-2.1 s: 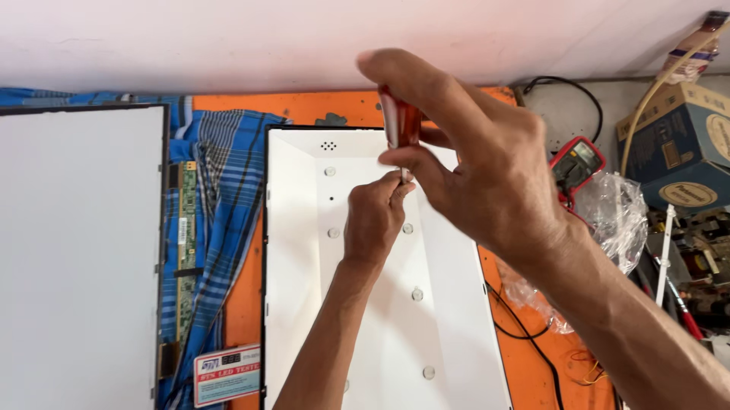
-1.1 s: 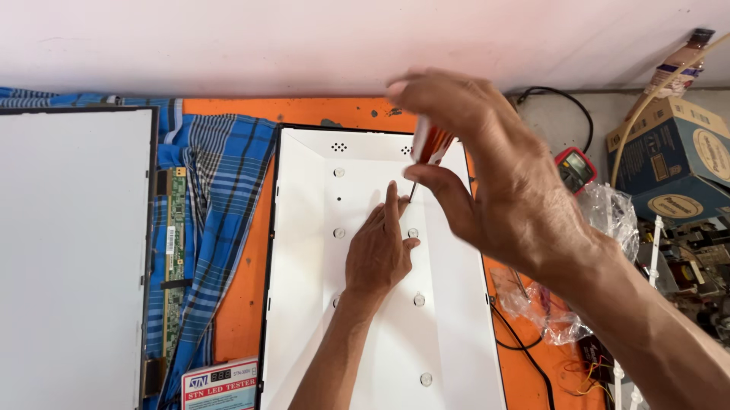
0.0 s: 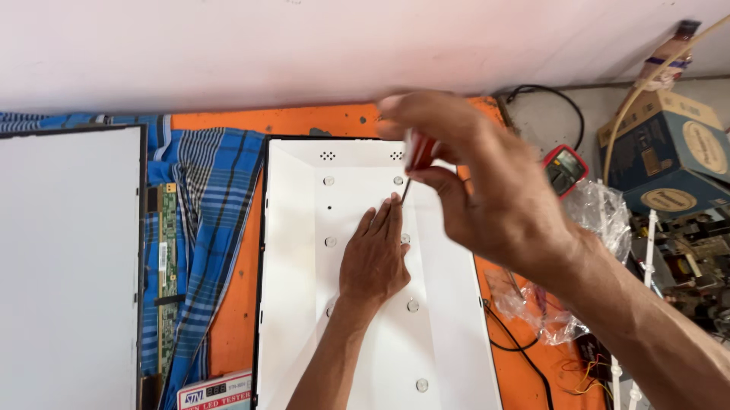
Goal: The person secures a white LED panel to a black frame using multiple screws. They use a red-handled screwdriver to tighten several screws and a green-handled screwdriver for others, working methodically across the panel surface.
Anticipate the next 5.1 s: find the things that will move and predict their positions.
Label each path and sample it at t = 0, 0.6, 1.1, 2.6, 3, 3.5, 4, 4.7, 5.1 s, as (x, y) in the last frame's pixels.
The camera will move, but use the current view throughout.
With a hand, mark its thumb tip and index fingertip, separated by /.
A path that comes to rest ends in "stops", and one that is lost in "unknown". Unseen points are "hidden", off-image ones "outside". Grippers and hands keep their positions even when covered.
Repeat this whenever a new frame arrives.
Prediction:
red-handled screwdriver: (416, 157) (430, 164) (515, 167) (484, 280) stops
green-handled screwdriver: (503, 258) (503, 258) (503, 258) (503, 258) (506, 246) (445, 184) (432, 188) (432, 180) (442, 191)
left hand: (405, 245)/(393, 199) (401, 245)/(389, 198) (399, 247)/(385, 193) (205, 190)/(206, 199) (230, 184)/(225, 193) (245, 187)/(238, 200) (247, 189)/(242, 201) stops
right hand: (407, 165)/(401, 107) (410, 185)/(433, 109) (502, 173)/(562, 116) (515, 334)/(517, 324) (517, 273)/(522, 259) (452, 222)/(461, 219) (440, 219)/(452, 213) (429, 203)/(437, 202) (439, 212)/(439, 213)

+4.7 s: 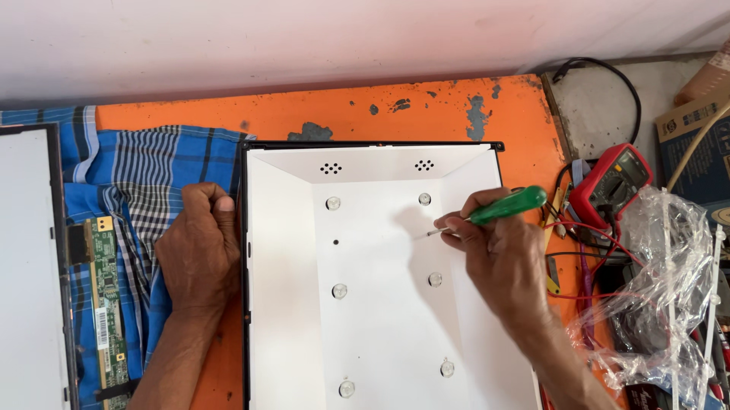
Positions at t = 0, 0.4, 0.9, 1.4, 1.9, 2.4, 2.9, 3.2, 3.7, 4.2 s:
green-handled screwdriver: (484, 214) (485, 219) (503, 215) (448, 267) (509, 197) (567, 263) (519, 276) stops
left hand: (226, 194)/(221, 205) (226, 193)/(221, 204) (226, 189)/(219, 201) (224, 189)/(216, 202) (222, 186)/(215, 196) (215, 195)/(221, 195) (403, 223)/(403, 226) (391, 231)/(404, 228) (398, 229)/(403, 229) (395, 225)/(399, 223)
right hand: (453, 214)/(462, 212) (461, 220)/(461, 222) (468, 216)/(477, 219) (437, 244)/(431, 247) (474, 195)/(476, 198) (546, 276)/(564, 250) (513, 297)/(521, 276) (518, 297)/(525, 283) (511, 337)/(517, 320) (503, 342)/(506, 327)

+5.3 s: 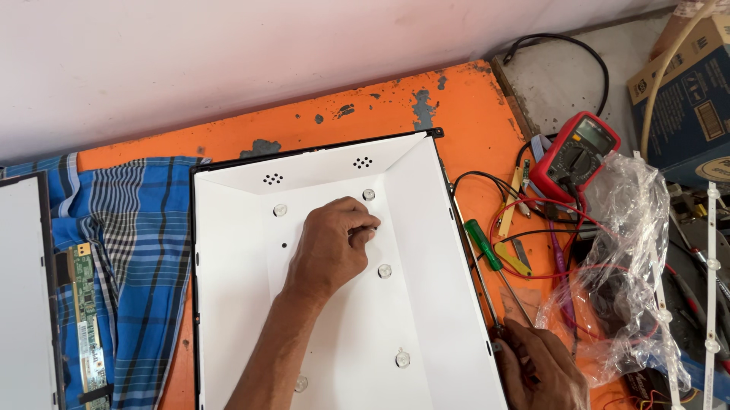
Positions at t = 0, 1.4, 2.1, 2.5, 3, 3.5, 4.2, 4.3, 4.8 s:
red-handled screwdriver: (496, 325) (642, 298) (607, 251) (560, 196) (545, 193) (521, 173) (470, 104) (454, 96) (408, 104)
left hand: (368, 230)/(376, 226) (374, 225)/(380, 223) (376, 223)/(381, 220) (376, 224)/(384, 220) (376, 223)/(385, 219) (376, 221)/(384, 216) (375, 218)/(384, 213) stops
right hand: (505, 345)/(510, 324) (642, 315)/(653, 289) (707, 198)/(645, 176) outside/(658, 118) (685, 144)/(640, 120) (601, 139)/(591, 106) (496, 82)/(554, 10) (470, 68)/(501, 23) (413, 89)/outside

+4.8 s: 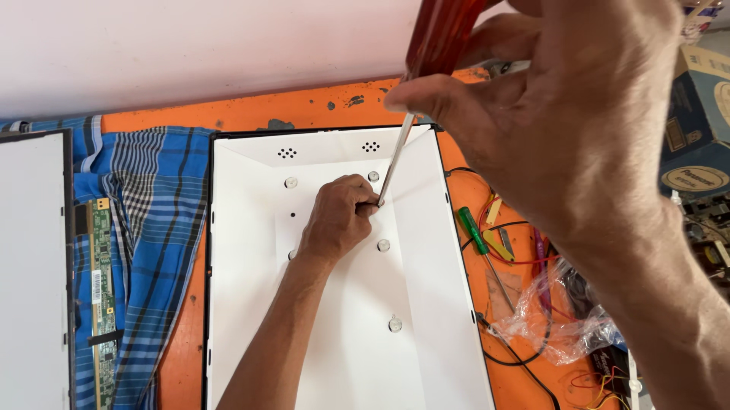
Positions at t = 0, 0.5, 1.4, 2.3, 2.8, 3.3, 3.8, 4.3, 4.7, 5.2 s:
red-handled screwdriver: (420, 89) (422, 84) (406, 84) (429, 116) (447, 103) (438, 105) (443, 105) (454, 106) (441, 101) (439, 95)
left hand: (369, 206)/(376, 202) (384, 197)/(384, 195) (385, 198)/(382, 185) (376, 201)/(383, 189) (375, 199)/(383, 183) (376, 196)/(382, 180) (397, 225)/(355, 152) (398, 224)/(358, 152) (397, 222)/(359, 154) (397, 222)/(383, 195)
right hand: (429, 69)/outside (415, 77)/outside (382, 104)/outside (406, 136)/outside (434, 106)/outside (431, 105)/outside (431, 99)/outside (451, 89)/outside (439, 89)/outside (439, 82)/outside

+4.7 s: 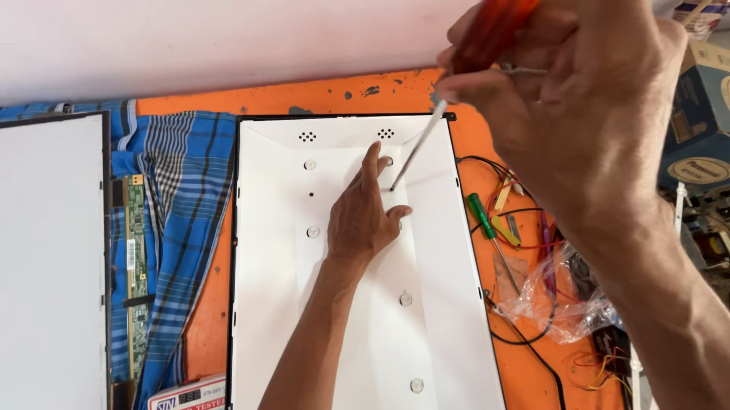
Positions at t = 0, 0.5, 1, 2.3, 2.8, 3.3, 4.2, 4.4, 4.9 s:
red-handled screwdriver: (456, 80) (454, 75) (460, 78) (456, 82) (458, 89) (446, 90) (450, 83) (446, 85) (443, 87)
left hand: (407, 211)/(372, 144) (408, 211)/(395, 185) (407, 213)/(393, 192) (407, 212)/(394, 192) (406, 212)/(393, 191) (407, 211)/(383, 152) stops
right hand: (454, 70)/outside (454, 65)/outside (451, 72)/outside (446, 72)/outside (450, 75)/outside (439, 88)/outside (443, 83)/outside (435, 88)/outside (434, 89)/outside

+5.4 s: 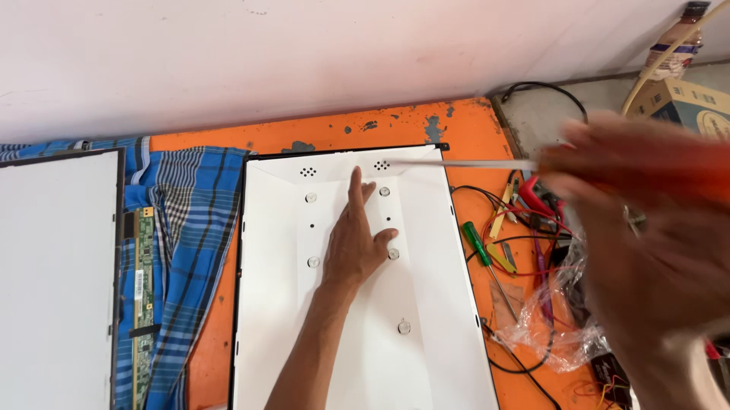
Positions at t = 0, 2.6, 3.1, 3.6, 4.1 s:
red-handled screwdriver: (559, 166) (491, 225) (493, 223) (497, 245) (500, 248)
left hand: (400, 231)/(360, 172) outside outside outside outside
right hand: (563, 170)/(608, 138) (491, 251)/(491, 232) (490, 245)/(491, 237) (505, 273)/(494, 256) (501, 293)/(498, 276)

